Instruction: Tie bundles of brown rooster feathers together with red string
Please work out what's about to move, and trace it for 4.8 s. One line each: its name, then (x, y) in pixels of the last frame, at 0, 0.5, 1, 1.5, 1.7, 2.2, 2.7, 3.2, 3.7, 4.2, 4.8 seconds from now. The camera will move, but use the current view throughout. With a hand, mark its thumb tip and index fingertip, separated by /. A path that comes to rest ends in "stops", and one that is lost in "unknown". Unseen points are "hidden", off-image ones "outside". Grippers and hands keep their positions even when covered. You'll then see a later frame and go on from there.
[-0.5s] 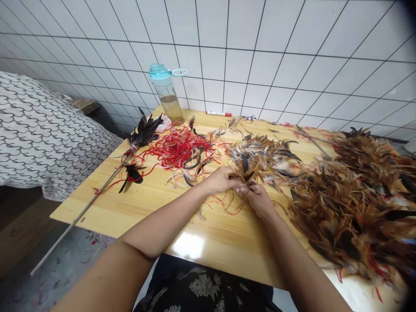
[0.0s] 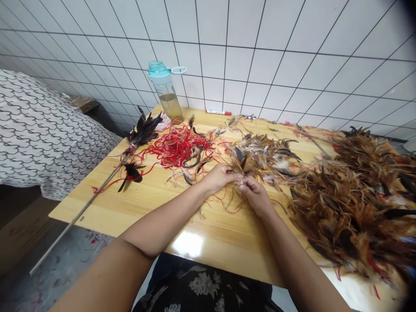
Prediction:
small bundle of brown feathers: (243, 166) (241, 166) (240, 165) (244, 170) (246, 170) (246, 169) (246, 169) (246, 170) (257, 163) (257, 166) (262, 165)
left hand: (245, 178)/(241, 177) (245, 173)/(241, 175) (243, 173)/(239, 174) (243, 182)/(243, 181) (246, 184)/(245, 183) (243, 182)/(245, 177) (245, 184)/(245, 180) (247, 186)/(245, 182) (239, 170)/(240, 167) (222, 158)/(224, 157) (254, 187)/(249, 188)
right hand: (239, 185)/(237, 186) (238, 184)/(239, 185) (240, 182)/(239, 182) (239, 184)/(243, 191) (238, 184)/(241, 190) (240, 182)/(243, 187) (239, 184)/(242, 191) (239, 184)/(241, 188) (252, 176)/(252, 183) (252, 176)/(254, 184) (254, 176)/(253, 180)

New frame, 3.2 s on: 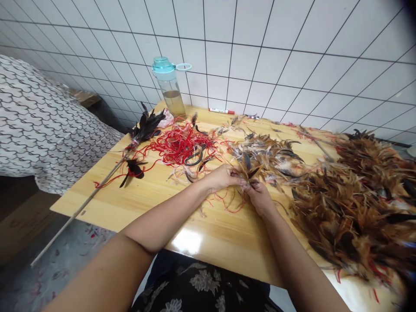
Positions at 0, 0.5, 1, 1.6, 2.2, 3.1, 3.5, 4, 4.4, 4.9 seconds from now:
small bundle of brown feathers: (249, 170) (260, 163) (260, 166) (265, 165) (261, 167) (256, 167) (256, 167) (254, 171) (253, 172) (255, 169)
left hand: (250, 185)/(248, 182) (242, 170)/(242, 167) (225, 157)/(227, 156) (256, 187)/(251, 188) (258, 185)/(246, 186) (246, 176)/(245, 176) (249, 177)/(247, 178) (252, 180)/(248, 184) (253, 181)/(249, 187) (242, 177)/(245, 173)
right hand: (241, 184)/(243, 188) (255, 176)/(254, 183) (255, 176)/(256, 184) (256, 176)/(255, 180) (252, 177)/(250, 180) (246, 179)/(243, 182) (246, 179)/(244, 185) (245, 182)/(245, 189) (244, 184)/(249, 194) (248, 181)/(250, 191)

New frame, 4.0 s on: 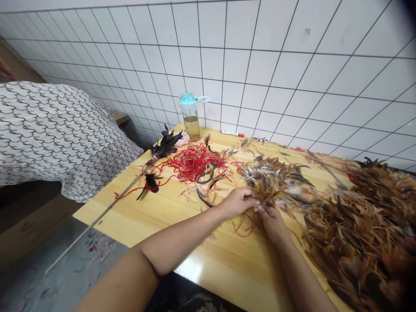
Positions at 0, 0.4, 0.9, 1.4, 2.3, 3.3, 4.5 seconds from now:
small bundle of brown feathers: (264, 193) (263, 195) (266, 192) (269, 190) (264, 167) hidden (230, 186)
piece of red string: hidden hidden hidden (228, 173) (240, 177) (239, 177) (232, 187)
left hand: (263, 203)/(258, 207) (263, 204)/(259, 210) (253, 199)/(255, 195) (221, 173)/(224, 175) (232, 177)/(232, 178) stops
right hand: (255, 204)/(255, 211) (255, 206)/(259, 217) (259, 203)/(260, 214) (263, 201)/(261, 211) (258, 178)/(257, 186) unknown

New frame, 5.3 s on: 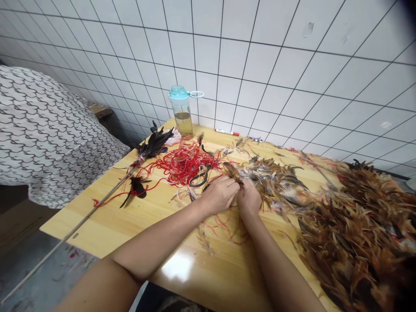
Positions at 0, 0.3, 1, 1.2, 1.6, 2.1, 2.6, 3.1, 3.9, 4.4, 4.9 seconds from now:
left hand: (236, 191)/(235, 194) (235, 190)/(233, 191) (229, 181)/(229, 184) (230, 182)/(230, 187) (232, 184)/(231, 189) (233, 180)/(232, 184) (232, 184)/(233, 184) (230, 185)/(234, 186) (230, 189)/(234, 189) (231, 188)/(234, 189) (229, 195)/(235, 188)
right hand: (242, 187)/(236, 184) (239, 187)/(237, 189) (232, 186)/(233, 192) (233, 186)/(235, 188) (231, 187)/(235, 187) (229, 188)/(232, 187) (230, 189)/(234, 192) (229, 190)/(232, 193) (229, 193)/(231, 196) (229, 191)/(230, 194) (231, 189)/(231, 190)

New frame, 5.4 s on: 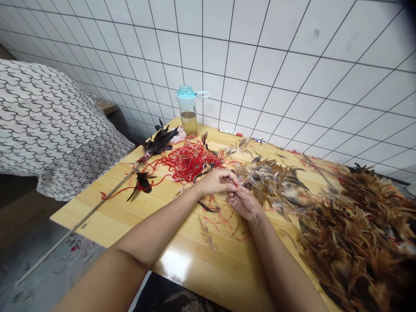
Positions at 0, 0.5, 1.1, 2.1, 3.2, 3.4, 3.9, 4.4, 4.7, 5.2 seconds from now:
left hand: (237, 189)/(237, 185) (237, 188)/(238, 186) (240, 178)/(235, 183) (239, 185)/(237, 184) (237, 184)/(235, 183) (236, 183)/(238, 182) (233, 179)/(239, 180) (233, 180)/(236, 180) (231, 180)/(232, 180) (231, 184)/(235, 186)

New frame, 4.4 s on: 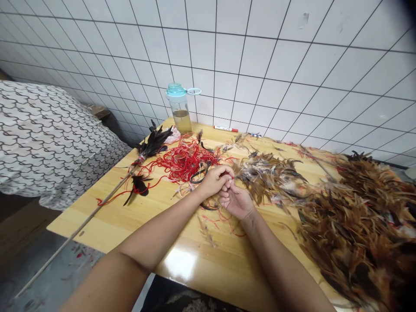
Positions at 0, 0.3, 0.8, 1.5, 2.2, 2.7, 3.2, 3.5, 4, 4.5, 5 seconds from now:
small bundle of brown feathers: (237, 172) (235, 173) (236, 173) (235, 174) (236, 173) (235, 174) (237, 173) (237, 173) (238, 172) (234, 172) (223, 164)
left hand: (229, 177)/(233, 177) (228, 177)/(229, 176) (228, 180)/(232, 182) (231, 184)/(232, 183) (226, 182)/(225, 183) (227, 181)/(226, 180) (230, 179)/(228, 178) (230, 180)/(229, 180) (229, 181)/(227, 181) (235, 180)/(230, 183) (230, 173)/(226, 171)
right hand: (228, 180)/(229, 185) (227, 183)/(226, 186) (232, 183)/(233, 182) (234, 183)/(234, 184) (239, 185)/(236, 185) (235, 187)/(235, 188) (237, 186)/(234, 189) (240, 187)/(236, 189) (241, 187)/(237, 186) (236, 184)/(235, 185) (235, 181)/(234, 182)

